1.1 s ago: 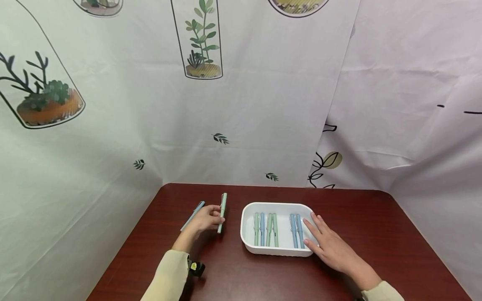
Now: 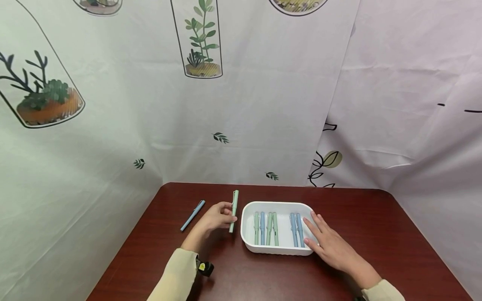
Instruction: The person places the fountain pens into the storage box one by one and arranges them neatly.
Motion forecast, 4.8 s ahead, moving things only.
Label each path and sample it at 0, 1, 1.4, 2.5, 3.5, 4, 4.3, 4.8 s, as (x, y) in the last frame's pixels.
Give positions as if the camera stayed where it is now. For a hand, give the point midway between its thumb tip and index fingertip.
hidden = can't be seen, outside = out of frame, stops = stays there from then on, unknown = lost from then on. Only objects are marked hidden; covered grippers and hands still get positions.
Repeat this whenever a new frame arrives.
light green fountain pen: (233, 212) (246, 213) (252, 212) (265, 216) (275, 218) (279, 221) (282, 223) (286, 227)
left hand: (231, 215) (244, 216) (250, 216) (265, 220) (274, 223) (278, 225) (281, 229) (286, 233)

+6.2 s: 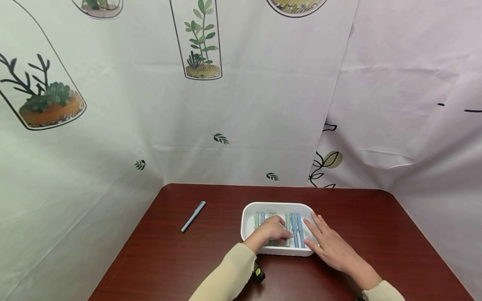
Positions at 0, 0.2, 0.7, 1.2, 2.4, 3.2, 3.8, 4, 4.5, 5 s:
light blue fountain pen: (194, 217) (194, 217) (194, 217) (194, 217) (194, 217) (194, 217) (194, 216) (195, 216) (195, 217) (201, 210)
left hand: (287, 235) (287, 234) (285, 226) (271, 217) (212, 204) (189, 214) (187, 219) (188, 220) (189, 223) (197, 216)

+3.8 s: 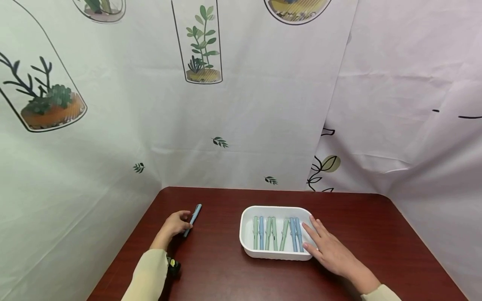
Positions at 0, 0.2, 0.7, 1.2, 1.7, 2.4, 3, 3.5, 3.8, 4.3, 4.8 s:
light blue fountain pen: (193, 220) (194, 219) (194, 221) (200, 213) (212, 211) (228, 214) (238, 218) (247, 219) (255, 221) (266, 224) (272, 227)
left hand: (185, 222) (186, 223) (187, 226) (195, 219) (208, 216) (225, 219) (236, 224) (245, 226) (253, 229) (263, 231) (271, 233)

